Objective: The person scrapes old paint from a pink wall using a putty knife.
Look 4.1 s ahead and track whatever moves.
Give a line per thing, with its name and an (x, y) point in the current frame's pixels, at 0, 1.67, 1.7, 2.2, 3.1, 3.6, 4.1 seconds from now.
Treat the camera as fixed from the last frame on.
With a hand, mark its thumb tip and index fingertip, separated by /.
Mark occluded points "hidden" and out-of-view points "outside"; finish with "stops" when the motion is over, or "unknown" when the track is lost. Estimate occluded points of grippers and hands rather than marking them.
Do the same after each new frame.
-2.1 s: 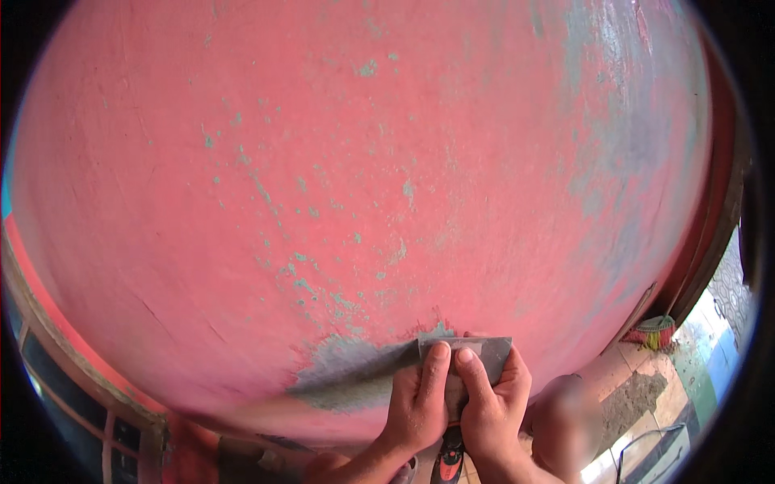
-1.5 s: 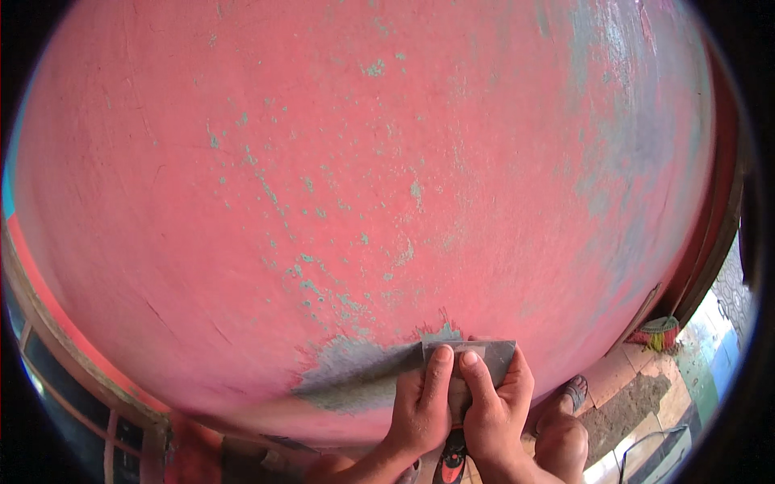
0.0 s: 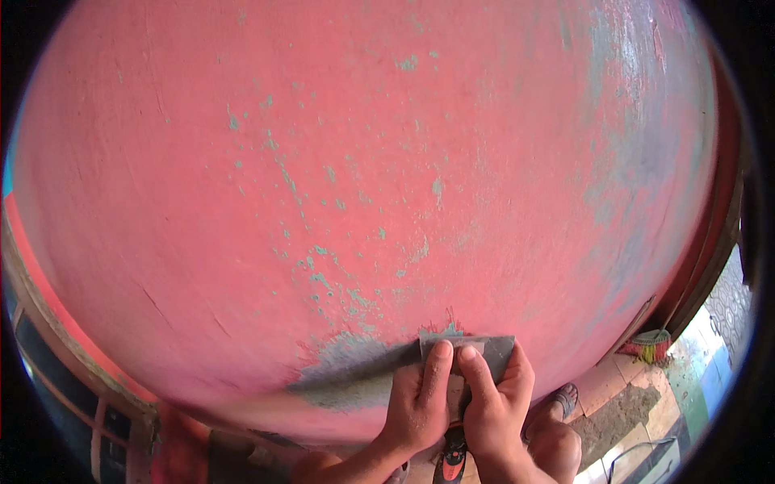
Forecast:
right hand: (471, 350)/(474, 341) (470, 348)/(469, 342) (470, 346)/(468, 340) (471, 351)/(470, 343) (463, 354)/(465, 345) (464, 343)/(465, 334) (461, 356)/(460, 352)

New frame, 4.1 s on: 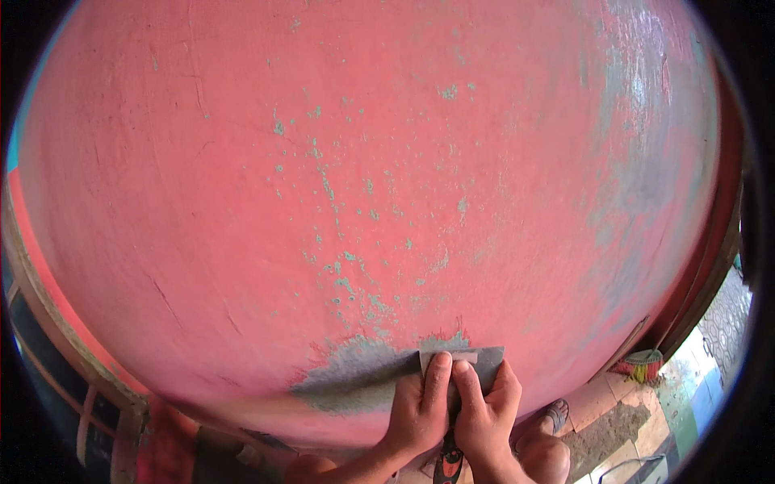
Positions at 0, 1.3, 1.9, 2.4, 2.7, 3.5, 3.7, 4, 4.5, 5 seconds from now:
putty knife with black and orange handle: (455, 396) (472, 389) (476, 390) (481, 380) (471, 381) (444, 396) (436, 384) (525, 366) (581, 382) (540, 404)
left hand: (440, 354)/(459, 383) (458, 345)/(472, 366) (464, 345)/(476, 380) (469, 334)/(481, 372) (459, 337)/(480, 366) (427, 384)/(441, 408) (420, 370)/(434, 400) (400, 387)/(382, 398) (444, 366)/(422, 316) (410, 431)/(432, 410)
right hand: (465, 363)/(463, 360) (482, 354)/(480, 353) (490, 352)/(485, 352) (496, 342)/(493, 344) (481, 346)/(479, 346) (442, 368)/(438, 372) (441, 357)/(435, 363) (554, 319)/(539, 322) (603, 353)/(591, 355) (554, 377)/(550, 371)

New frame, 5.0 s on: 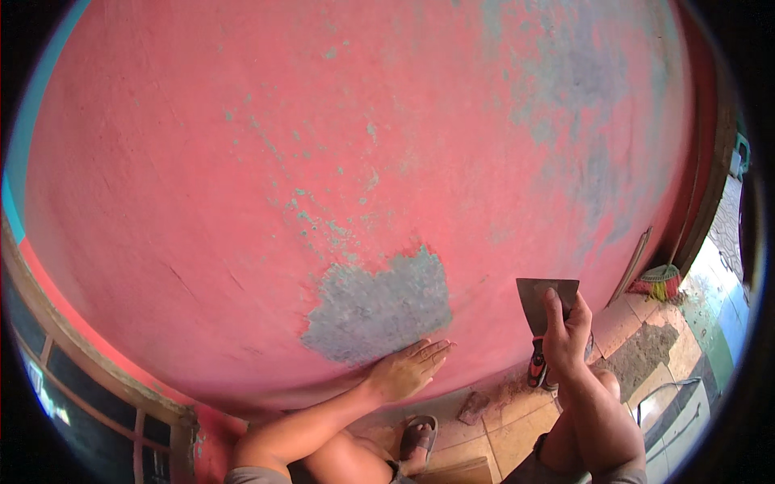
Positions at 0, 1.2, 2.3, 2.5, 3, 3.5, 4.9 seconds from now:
putty knife with black and orange handle: (544, 323) (540, 312) (541, 313) (539, 315) (522, 326) (546, 307) (440, 370)
left hand: (429, 375)/(446, 350) (334, 352)/(309, 325) (356, 358)/(333, 326) (370, 365)/(368, 335) unknown
right hand: (550, 293)/(547, 289) (554, 280)/(547, 277) (554, 280)/(545, 278) (553, 282)/(544, 279) (527, 293)/(522, 296) (527, 299)/(550, 281) (440, 346)/(464, 339)

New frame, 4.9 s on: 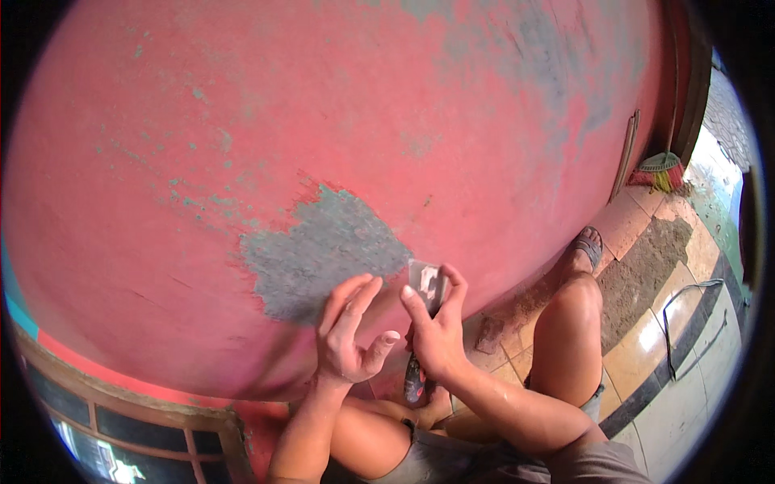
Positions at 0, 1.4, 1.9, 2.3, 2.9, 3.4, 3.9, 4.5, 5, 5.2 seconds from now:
putty knife with black and orange handle: (421, 315) (423, 312) (424, 309) (426, 309) (429, 303) (428, 303) (429, 309) (412, 301) (399, 311) (399, 312)
left hand: (400, 333)/(375, 280) (424, 280)/(423, 295) (423, 278)/(423, 294) (426, 275)/(425, 289) (426, 272)/(431, 276) (427, 267)/(428, 278) (426, 276)/(430, 289) (400, 288)/(402, 315) (383, 289)/(391, 319) (385, 293)/(393, 318)
right hand: (409, 289)/(445, 273) (434, 277)/(423, 285) (433, 276)/(422, 283) (435, 275)/(423, 286) (437, 267)/(426, 276) (436, 269)/(425, 277) (436, 274)/(430, 284) (412, 276)/(415, 284) (411, 302)/(399, 320) (410, 300)/(403, 318)

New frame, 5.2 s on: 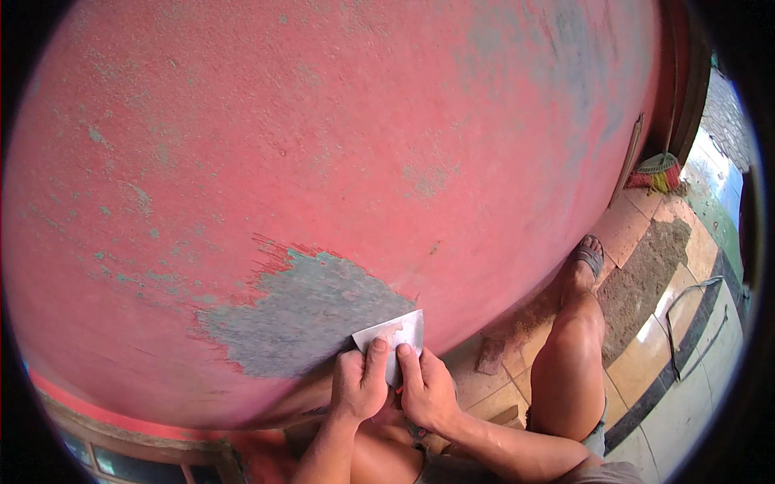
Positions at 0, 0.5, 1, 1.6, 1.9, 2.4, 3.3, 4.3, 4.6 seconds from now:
putty knife with black and orange handle: (395, 358) (406, 362) (398, 359) (399, 354) (397, 354) (402, 355) (399, 353) (407, 356) (429, 350)
left hand: (378, 340)/(388, 363) (394, 340)/(400, 354) (389, 337)/(405, 337) (388, 331)/(403, 332) (389, 332)/(400, 335) (395, 336)/(406, 337) (393, 338)/(403, 348) (398, 336)/(411, 341) (425, 327)/(426, 339)
right hand: (407, 346)/(399, 361) (417, 339)/(413, 350) (402, 339)/(413, 344) (404, 333)/(409, 328) (403, 331)/(404, 327) (406, 335)/(414, 336) (406, 329)/(411, 332) (421, 321)/(404, 331) (451, 318)/(434, 323)

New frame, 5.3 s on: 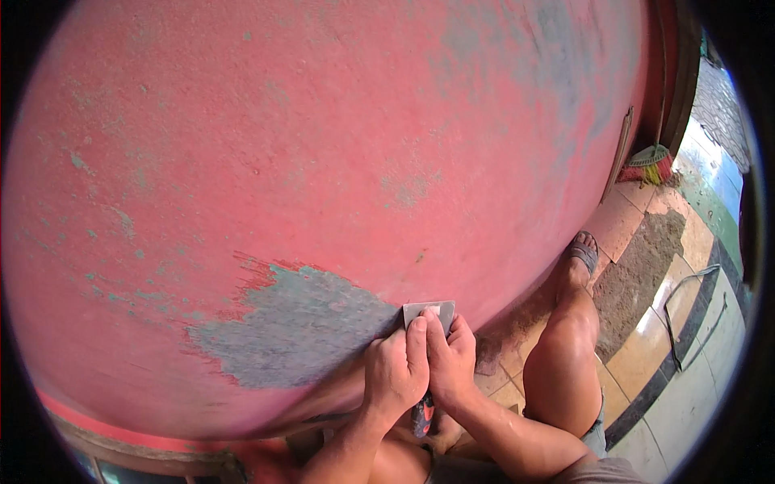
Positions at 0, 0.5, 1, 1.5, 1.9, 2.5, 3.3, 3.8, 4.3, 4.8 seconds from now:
putty knife with black and orange handle: (427, 350) (425, 359) (427, 307) (432, 344) (429, 345) (417, 360) (416, 358) (413, 351) (419, 360) (419, 358)
left hand: (423, 325)/(425, 343) (419, 332)/(422, 344) (409, 280)/(421, 304) (422, 318)/(423, 342) (421, 317)/(419, 340) (413, 330)/(409, 348) (411, 323)/(406, 349) (408, 313)/(406, 344) (412, 321)/(409, 350) (412, 321)/(409, 348)
right hand: (430, 313)/(426, 320) (427, 320)/(424, 325) (423, 260)/(418, 267) (438, 308)/(419, 311) (434, 306)/(416, 318) (425, 321)/(408, 331) (423, 314)/(405, 329) (418, 311)/(401, 321) (426, 313)/(409, 325) (425, 316)/(409, 331)

